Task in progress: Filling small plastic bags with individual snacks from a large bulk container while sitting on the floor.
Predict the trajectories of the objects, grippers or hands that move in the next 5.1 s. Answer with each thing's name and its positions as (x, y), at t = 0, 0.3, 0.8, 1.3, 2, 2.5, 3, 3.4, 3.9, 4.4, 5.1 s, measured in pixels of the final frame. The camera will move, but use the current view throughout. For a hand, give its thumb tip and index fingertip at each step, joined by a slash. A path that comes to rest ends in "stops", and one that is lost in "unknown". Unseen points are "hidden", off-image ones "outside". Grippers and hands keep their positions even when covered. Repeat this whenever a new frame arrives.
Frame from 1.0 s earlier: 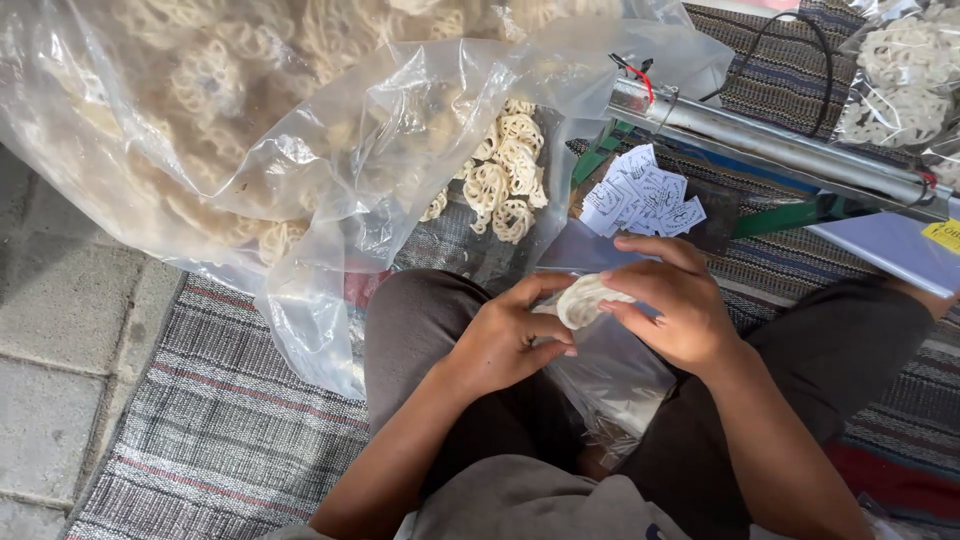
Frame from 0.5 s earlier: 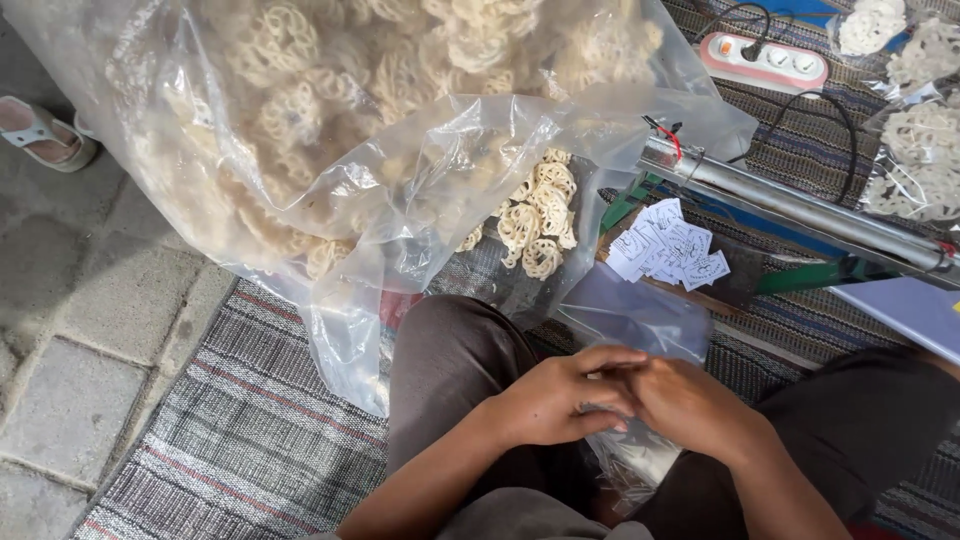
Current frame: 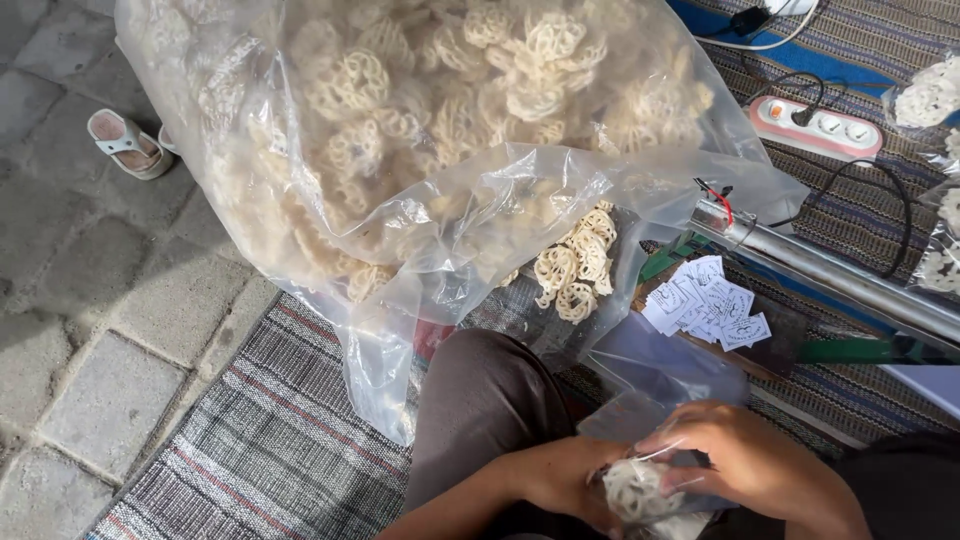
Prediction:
small clear plastic bag: (642, 495) (620, 464) (604, 446) (632, 473) outside (678, 534) outside (683, 533) (621, 473) (622, 456) (647, 488)
round white lattice cracker: (638, 489) (616, 464) (596, 438) (627, 465) outside hidden hidden hidden hidden hidden hidden
round white lattice cracker: (576, 301) (576, 301) (574, 293) (685, 337) outside (707, 527) outside (694, 523) (619, 457) (620, 440) (646, 470)
small printed paper label: hidden hidden hidden hidden hidden hidden hidden (757, 335) (757, 335) (771, 339) (846, 444)
left hand: (618, 525)/(649, 471) (581, 522)/(629, 459) (568, 486)/(616, 426) (612, 525)/(641, 434) outside/(697, 513) outside/(691, 495) outside/(708, 527) outside/(708, 451) (630, 479)/(627, 407) (627, 457)/(621, 389) (649, 485)/(651, 415)
right hand: (664, 478)/(639, 451) (563, 330)/(558, 281) (583, 305)/(559, 291) (702, 356)/(693, 323) outside/(748, 533) (741, 535)/(715, 501) (704, 532)/(693, 525) (740, 503)/(728, 483) (721, 348)/(729, 319) (782, 350)/(765, 345) (843, 469)/(851, 465)

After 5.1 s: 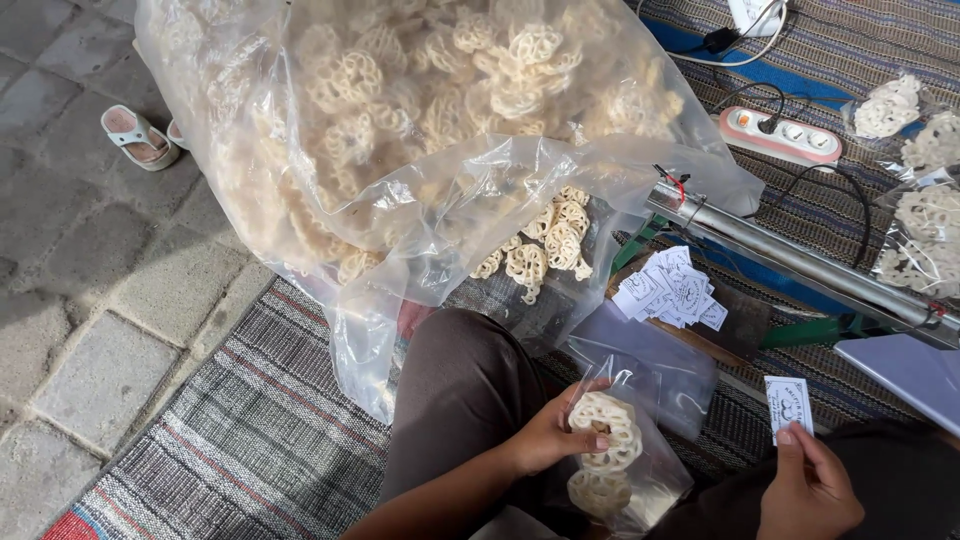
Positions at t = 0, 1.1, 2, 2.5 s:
small clear plastic bag: (605, 447) (607, 449) (655, 435) (655, 438)
round white lattice cracker: (605, 430) (609, 431) (656, 426) (651, 427)
small printed paper label: (787, 407) (739, 443) (788, 421) (706, 442)
left hand: (605, 441)/(613, 383) (611, 447)/(622, 390) (657, 456)/(666, 365) (649, 463)/(672, 377)
right hand: (785, 430)/(794, 428) (745, 437)/(732, 432) (770, 421)/(766, 406) (723, 454)/(733, 470)

